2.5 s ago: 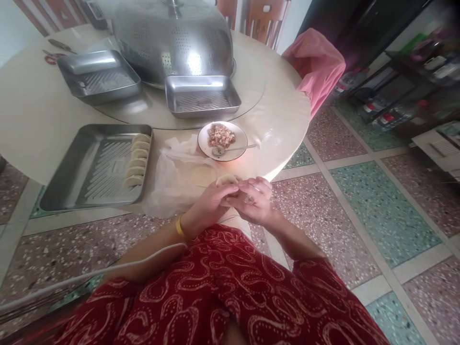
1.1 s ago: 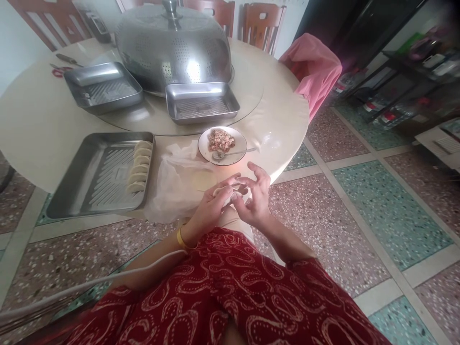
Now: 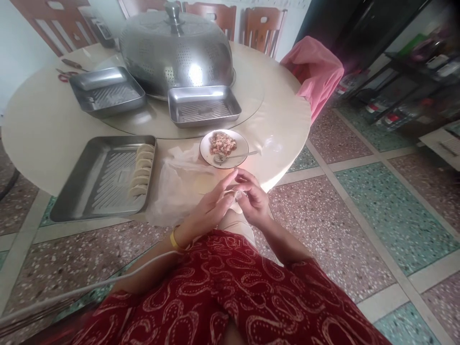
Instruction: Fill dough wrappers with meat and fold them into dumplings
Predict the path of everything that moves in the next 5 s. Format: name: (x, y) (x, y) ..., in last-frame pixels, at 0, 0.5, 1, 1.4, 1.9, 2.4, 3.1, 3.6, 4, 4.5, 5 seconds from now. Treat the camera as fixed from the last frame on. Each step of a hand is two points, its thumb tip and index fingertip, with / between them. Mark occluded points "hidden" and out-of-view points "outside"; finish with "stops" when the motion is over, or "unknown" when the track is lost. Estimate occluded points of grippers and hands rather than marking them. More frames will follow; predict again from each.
meat-filled dumpling wrapper: (236, 194) (227, 193) (227, 190) (226, 190) (222, 195) stops
left hand: (232, 194)/(236, 172) (224, 190)/(224, 191) (222, 188)/(225, 190) (221, 192)/(221, 189) (217, 191)/(220, 194) (219, 191)/(220, 196) (219, 189)/(219, 193) (216, 194)/(215, 196) (210, 193)/(212, 195) (216, 192)/(217, 193) (216, 194)/(217, 195)
right hand: (237, 194)/(231, 192) (234, 195)/(230, 188) (233, 190)/(228, 186) (235, 189)/(228, 187) (227, 196)/(222, 193) (228, 196)/(221, 189) (226, 194)/(219, 188) (228, 191)/(223, 187) (229, 188)/(224, 186) (225, 193)/(220, 183) (223, 195)/(219, 192)

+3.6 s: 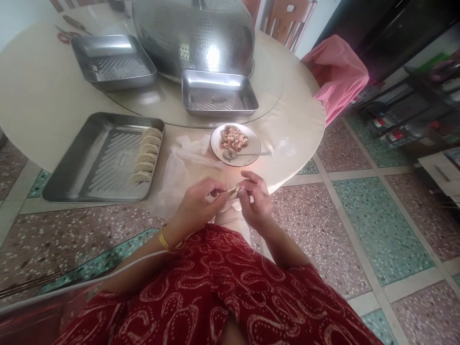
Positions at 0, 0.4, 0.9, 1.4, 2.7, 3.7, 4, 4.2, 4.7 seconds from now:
meat-filled dumpling wrapper: (232, 193) (231, 193) (232, 191) (232, 195) (227, 199) (221, 199) (219, 198) (223, 198) (219, 198)
left hand: (227, 193)/(225, 195) (222, 191)/(223, 193) (228, 192)/(229, 192) (228, 194)/(230, 195) (222, 194)/(222, 198) (218, 201)/(216, 200) (219, 203)/(218, 197) (217, 202)/(221, 199) (214, 200)/(213, 198)
right hand: (240, 191)/(236, 187) (241, 189)/(236, 186) (237, 193)/(234, 183) (235, 195)/(232, 193) (231, 201)/(226, 199) (229, 199)/(221, 197) (227, 197)/(222, 196) (227, 197)/(220, 195) (225, 194)/(220, 193)

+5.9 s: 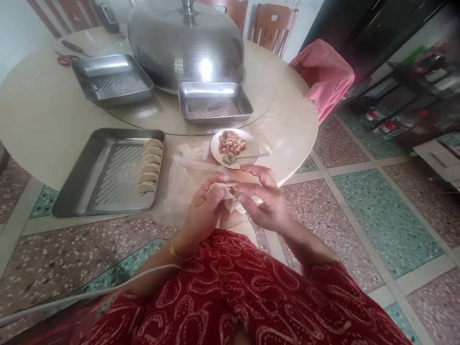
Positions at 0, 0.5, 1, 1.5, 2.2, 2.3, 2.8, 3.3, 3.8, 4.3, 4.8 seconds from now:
meat-filled dumpling wrapper: (223, 191) (231, 191) (235, 189) (235, 189) (240, 194) (240, 192) (240, 190) (240, 191) (241, 192) stops
left hand: (224, 187)/(225, 182) (241, 195)/(233, 184) (242, 192)/(234, 184) (238, 188)/(232, 186) (240, 191)/(235, 191) (241, 191)/(237, 191) (246, 192)/(241, 192) (246, 192)/(242, 189) (243, 190)/(238, 191) (247, 193)/(245, 194) (247, 188)/(245, 192)
right hand: (240, 196)/(233, 191) (239, 202)/(232, 192) (247, 201)/(241, 189) (245, 203)/(239, 187) (255, 195)/(252, 190) (254, 192)/(251, 186) (251, 188)/(245, 189) (247, 190)/(250, 189) (255, 189)/(252, 187) (253, 191)/(252, 194) (254, 191)/(247, 189)

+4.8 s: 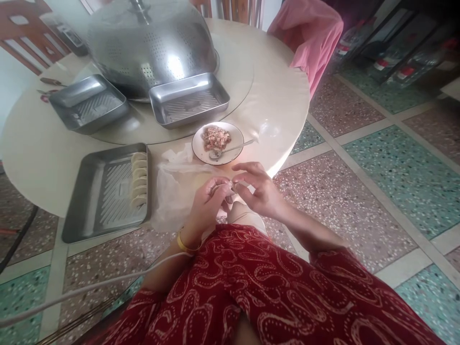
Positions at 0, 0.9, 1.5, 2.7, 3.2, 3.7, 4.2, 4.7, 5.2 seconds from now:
meat-filled dumpling wrapper: (226, 188) (228, 186) (231, 186) (256, 203) (260, 206) stops
left hand: (228, 184)/(229, 188) (230, 185)/(229, 187) (229, 186)/(229, 184) (256, 202)/(259, 200) (263, 207)/(268, 202) (268, 217)/(271, 213) (269, 215)/(270, 208) (266, 209)/(265, 208) (267, 209)/(265, 211)
right hand: (236, 185)/(230, 185) (233, 191)/(231, 188) (236, 193)/(233, 183) (263, 167)/(239, 165) (259, 173)/(247, 174) (260, 172)/(245, 183) (261, 176)/(246, 178) (262, 176)/(244, 174) (261, 176)/(242, 175)

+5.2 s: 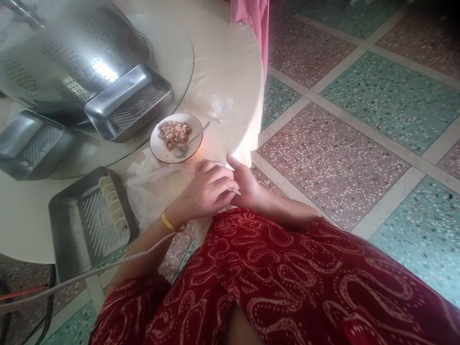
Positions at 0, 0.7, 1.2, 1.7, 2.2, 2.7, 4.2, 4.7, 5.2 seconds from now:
left hand: (234, 189)/(235, 191) (242, 194)/(242, 192) (230, 189)/(229, 190) (237, 196)/(235, 186) (232, 190)/(229, 185) (227, 188)/(225, 184) (219, 192)/(217, 194) (220, 192)/(218, 195) (221, 193)/(221, 193)
right hand: (227, 157)/(203, 164) (226, 156)/(203, 165) (228, 157)/(208, 161) (228, 157)/(207, 162) (238, 152)/(215, 155) (242, 150)/(217, 152) (242, 152)/(219, 152) (242, 152)/(218, 153) (241, 154)/(217, 155)

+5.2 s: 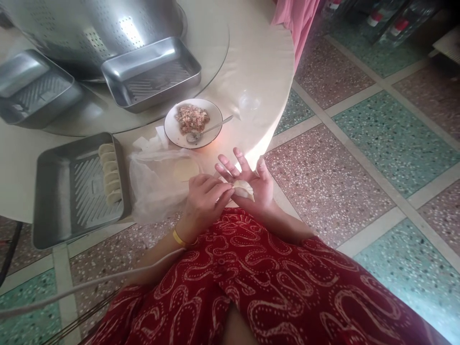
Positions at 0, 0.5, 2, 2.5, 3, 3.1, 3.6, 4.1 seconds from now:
meat-filled dumpling wrapper: (243, 189) (241, 191) (243, 201) (244, 201) (246, 201) (246, 201) (243, 190) (236, 189)
left hand: (230, 190)/(230, 190) (231, 191)/(230, 193) (244, 202)/(244, 199) (244, 205)/(243, 204) (251, 204)/(247, 201) (248, 205)/(250, 198) (232, 193)/(228, 194) (225, 199)/(218, 197)
right hand: (259, 156)/(237, 151) (256, 156)/(232, 153) (235, 170)/(219, 173) (233, 173)/(215, 176) (239, 167)/(214, 168) (242, 165)/(218, 166) (255, 155)/(231, 153) (250, 154)/(223, 150)

